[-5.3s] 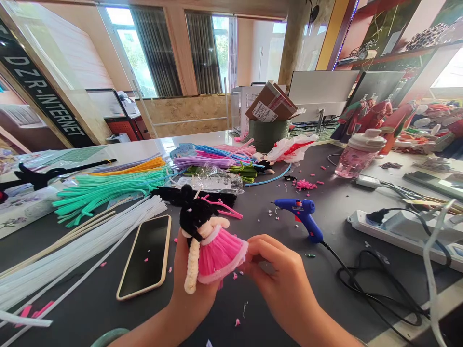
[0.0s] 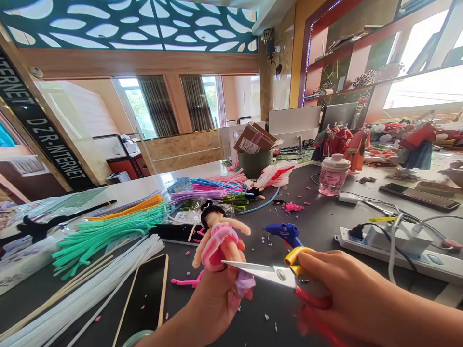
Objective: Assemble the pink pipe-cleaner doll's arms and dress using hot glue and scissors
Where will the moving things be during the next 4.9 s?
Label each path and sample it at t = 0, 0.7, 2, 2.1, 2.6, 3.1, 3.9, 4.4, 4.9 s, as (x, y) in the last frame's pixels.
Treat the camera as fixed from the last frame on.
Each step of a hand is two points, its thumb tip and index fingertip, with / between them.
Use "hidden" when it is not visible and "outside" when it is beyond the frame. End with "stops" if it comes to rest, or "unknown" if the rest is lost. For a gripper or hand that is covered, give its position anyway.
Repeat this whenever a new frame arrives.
pipe-cleaner doll in pink dress: (220, 245) (233, 244) (234, 244) (234, 242) (220, 237) (215, 235) (220, 234) (219, 230) (217, 233)
scissors with red and yellow handles: (297, 280) (290, 253) (288, 258) (291, 255) (293, 248) (288, 252) hidden hidden (320, 336)
left hand: (251, 262)/(241, 252) (253, 266)/(243, 264) (249, 270)/(237, 271) (248, 266)/(239, 269) (237, 245)/(232, 243) (242, 243)/(229, 246) (235, 251)/(229, 233) (226, 239)/(229, 240) (230, 249)/(216, 222)
right hand: (303, 295)/(300, 295) (305, 257)/(293, 241) (284, 263)/(299, 254) (285, 258)/(298, 250) (283, 255)/(300, 238) (289, 245)/(308, 241) unknown

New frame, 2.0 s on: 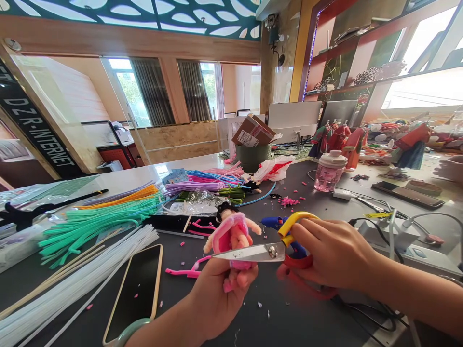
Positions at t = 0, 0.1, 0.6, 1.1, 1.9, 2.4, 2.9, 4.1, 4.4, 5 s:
pipe-cleaner doll in pink dress: (231, 235) (231, 233) (217, 229) (212, 226) (216, 226) (215, 222) (212, 224) (212, 239) (212, 239) (209, 241)
scissors with red and yellow handles: (287, 251) (289, 248) (292, 240) (288, 244) hidden hidden (311, 322) (279, 309) stops
left hand: (245, 262)/(234, 262) (245, 257)/(236, 260) (234, 237)/(229, 235) (240, 234)/(226, 237) (231, 243)/(225, 225) (222, 230)/(225, 231) (226, 240)/(212, 214) (231, 251)/(219, 234) (230, 249)/(220, 231) (225, 248)/(212, 231)
right hand: (281, 255)/(296, 247) (283, 250)/(295, 242) (281, 247)/(298, 231) (288, 238)/(305, 234) unknown

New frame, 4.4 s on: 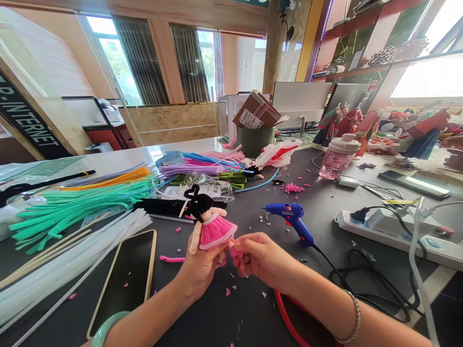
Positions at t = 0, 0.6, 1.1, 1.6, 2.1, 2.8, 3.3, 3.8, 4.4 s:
left hand: (234, 238)/(221, 218) (227, 237)/(212, 217) (227, 241)/(219, 238) (231, 234)/(214, 221) (232, 232)/(215, 222) (229, 232)/(212, 222) (231, 233)/(216, 219) (226, 230)/(209, 219) (224, 241)/(222, 214)
right hand: (230, 246)/(233, 257) (229, 240)/(228, 248) (232, 246)/(232, 252) (236, 243)/(236, 251) (235, 241)/(232, 245) (237, 231)/(233, 243) (237, 238)/(239, 249) (234, 233)/(233, 241) (236, 247)/(235, 247)

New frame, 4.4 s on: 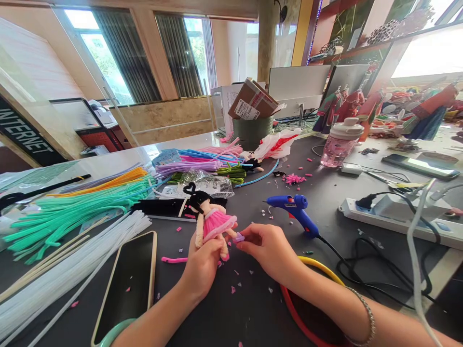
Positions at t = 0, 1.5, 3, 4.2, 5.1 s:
pipe-cleaner doll in pink dress: (214, 220) (216, 224) (217, 226) (223, 231) (216, 225)
left hand: (225, 240)/(221, 212) (220, 221)/(222, 212) (220, 221)/(228, 231) (225, 226)/(237, 230) (215, 215)/(230, 222)
right hand: (238, 244)/(237, 244) (250, 240)/(254, 237) (234, 263)/(228, 257) (232, 265)/(234, 261) (233, 268)/(227, 249)

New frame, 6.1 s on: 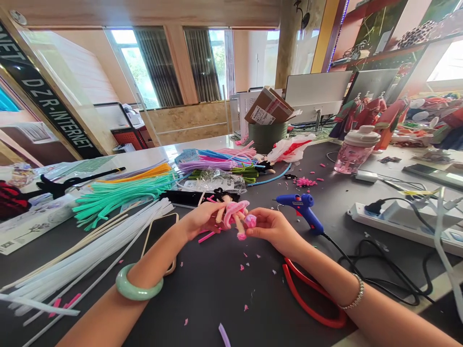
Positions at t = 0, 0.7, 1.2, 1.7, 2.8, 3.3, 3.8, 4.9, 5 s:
pipe-cleaner doll in pink dress: (234, 213) (233, 217) (230, 224) (242, 240) (246, 224) (247, 223) (243, 214) (230, 201) (229, 202)
left hand: (228, 204)/(233, 204) (162, 183)/(166, 179) (217, 209)/(217, 199) (244, 234)/(245, 213) (245, 234)/(247, 210) (251, 236)/(240, 207) (246, 224)/(229, 214) (236, 204)/(219, 206) (232, 199)/(220, 203)
right hand: (245, 235)/(245, 221) (248, 225)/(245, 217) (263, 215)/(260, 225) (261, 226)/(256, 226) (257, 228)/(254, 207) (253, 223)/(261, 203) (257, 212)/(277, 205) (257, 216)/(263, 210) (254, 226)/(256, 219)

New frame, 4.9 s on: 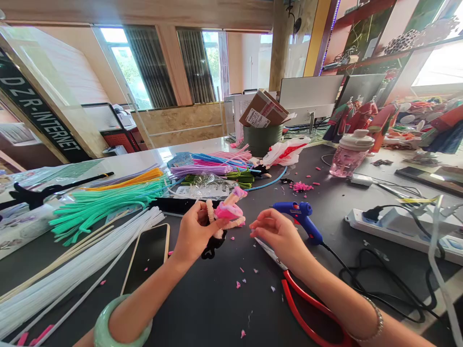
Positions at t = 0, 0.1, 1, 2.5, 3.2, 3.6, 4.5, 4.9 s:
pipe-cleaner doll in pink dress: (225, 214) (223, 214) (250, 228) (246, 250) (236, 296) (218, 305) (201, 288) (202, 279)
left hand: (231, 218)/(212, 219) (226, 212)/(213, 216) (252, 250)/(235, 230) (257, 253)/(237, 237) (241, 329)/(237, 257) (226, 275)/(225, 251) (214, 267)/(210, 256) (210, 259)/(211, 257)
right hand: (254, 230)/(260, 222) (251, 241)/(253, 233) (247, 235)/(252, 218) (261, 222)/(252, 212) (241, 258)/(232, 261) (221, 266)/(209, 257) (217, 257)/(205, 258) (226, 239)/(215, 238)

